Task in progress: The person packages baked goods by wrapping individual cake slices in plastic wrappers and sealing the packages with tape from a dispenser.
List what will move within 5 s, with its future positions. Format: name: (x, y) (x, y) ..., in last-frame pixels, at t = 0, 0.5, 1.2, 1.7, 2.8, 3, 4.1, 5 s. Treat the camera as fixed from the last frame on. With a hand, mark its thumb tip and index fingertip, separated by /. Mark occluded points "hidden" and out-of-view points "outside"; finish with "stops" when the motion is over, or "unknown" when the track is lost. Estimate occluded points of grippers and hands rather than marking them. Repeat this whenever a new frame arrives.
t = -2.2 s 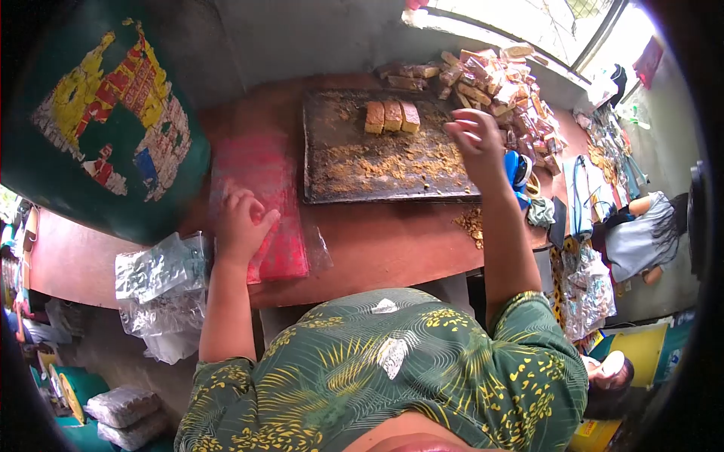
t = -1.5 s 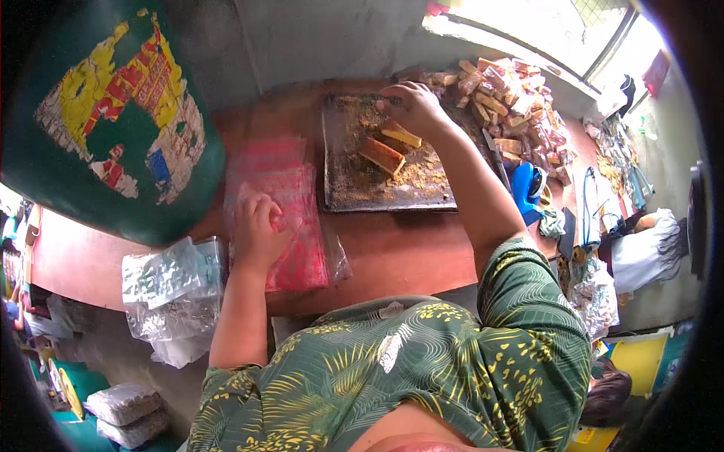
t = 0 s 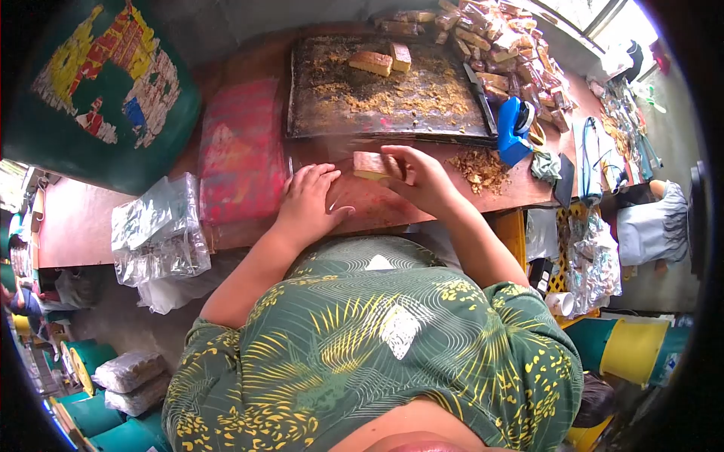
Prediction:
golden cake slice: (374, 165) (375, 174) (382, 175) (386, 178) (378, 183) (381, 183) (390, 179) (393, 188)
clear plastic wrapper with red print: (356, 181) (374, 167) (387, 164) (387, 174) (378, 182) (383, 183) (390, 179) (393, 188)
left hand: (348, 211)/(334, 172) (349, 171)/(335, 137) (377, 159)/(384, 134) (374, 177)/(385, 139) (343, 176)/(336, 172) (345, 190)/(346, 179) (385, 196)/(386, 159) (389, 210)/(391, 170)
right hand: (388, 184)/(385, 149) (390, 210)/(387, 181) (399, 168)/(397, 156) (394, 177)/(403, 170) (414, 181)/(420, 175) (414, 193)/(407, 185) (400, 211)/(391, 202) (520, 157)/(520, 170)

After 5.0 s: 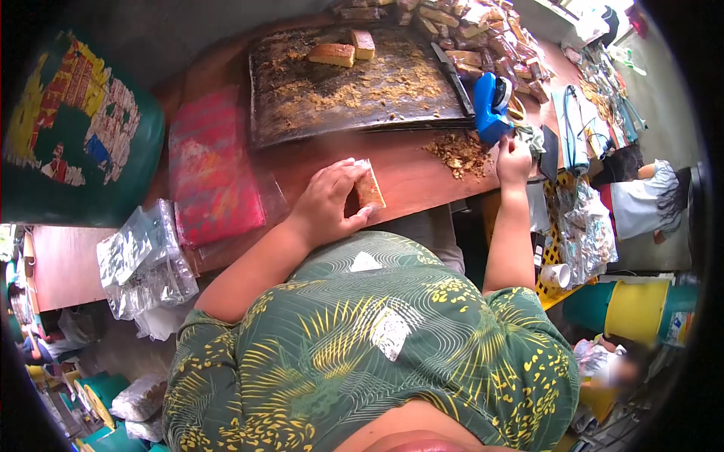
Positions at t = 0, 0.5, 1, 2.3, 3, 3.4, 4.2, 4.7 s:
golden cake slice: (331, 54) (331, 54) (331, 54) (426, 124) (351, 160) (346, 194) (344, 177) (354, 181)
clear plastic wrapper with red print: hidden hidden hidden (225, 156) (338, 178) (341, 197) (340, 180) (357, 168)
left hand: (368, 209)/(364, 168) (366, 208)/(363, 163) (349, 157)/(355, 130) (252, 126)/(260, 124) (332, 212)/(307, 171) (330, 212)/(308, 171) (326, 136)/(306, 113) (348, 174)/(355, 138)
right hand: (501, 135)/(502, 147) (367, 198)/(364, 176) (374, 211)/(360, 162) (425, 142)/(437, 112) (371, 174)/(366, 139) (363, 203)/(348, 169) (384, 226)/(371, 207) (359, 173)/(361, 162)

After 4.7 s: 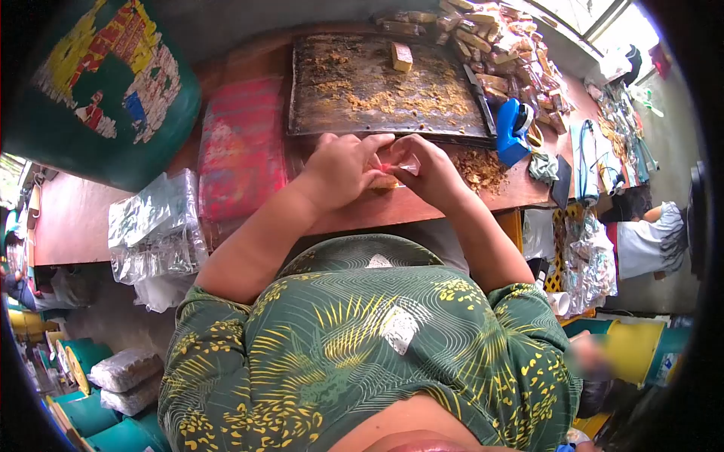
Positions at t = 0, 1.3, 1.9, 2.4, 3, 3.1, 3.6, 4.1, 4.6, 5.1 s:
golden cake slice: (382, 179) (373, 182) (377, 183) (391, 164) (389, 191) stops
clear plastic wrapper with red print: (387, 166) (376, 181) (376, 183) (391, 164) (389, 192) stops
left hand: (378, 170)/(390, 138) (339, 183)/(331, 179) (344, 182)/(341, 180) (373, 167)/(379, 148) (388, 214)/(387, 168) (386, 213)/(388, 170) (387, 210)/(388, 169) (386, 208)/(388, 170) (382, 208)/(385, 167) (379, 161)/(382, 131)
right hand: (388, 171)/(392, 162) (406, 182)/(417, 175) (412, 182)/(405, 177) (406, 187)/(413, 155) (538, 134)/(541, 132) (529, 138)/(525, 146) (517, 151)/(519, 163) (519, 157)/(523, 169) (386, 216)/(392, 207) (390, 207)/(383, 158)

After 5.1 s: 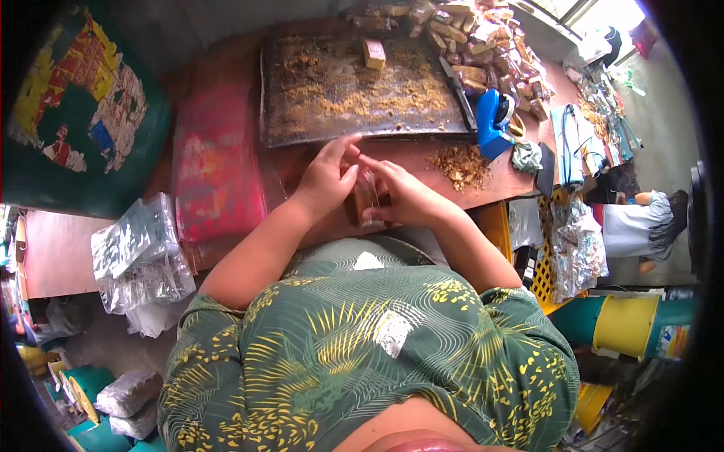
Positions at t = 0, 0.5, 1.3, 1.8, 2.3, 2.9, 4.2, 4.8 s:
golden cake slice: (365, 197) (402, 133) (445, 57) stops
golden cake slice: (373, 53) (373, 53) (425, 87) (446, 149) (443, 150) (354, 176) (369, 187) (359, 187)
clear plastic wrapper with red print: (365, 197) (402, 133) (445, 57) stops
clear plastic wrapper with red print: hidden hidden hidden (220, 166) (349, 166) (345, 187) (371, 180) (363, 181)
left hand: (356, 167)/(358, 136) (234, 151)/(222, 147) (228, 146)/(220, 152) (215, 147)/(218, 153) (385, 223)/(381, 210) (335, 218)/(314, 177) (368, 187)/(382, 151) (327, 180)/(334, 175)
right hand: (372, 215)/(360, 165) (387, 83)/(396, 80) (435, 95)/(433, 84) (461, 163)/(448, 141) (457, 162)/(445, 144) (369, 193)/(363, 159) (378, 188)/(379, 179) (392, 176)/(385, 175)

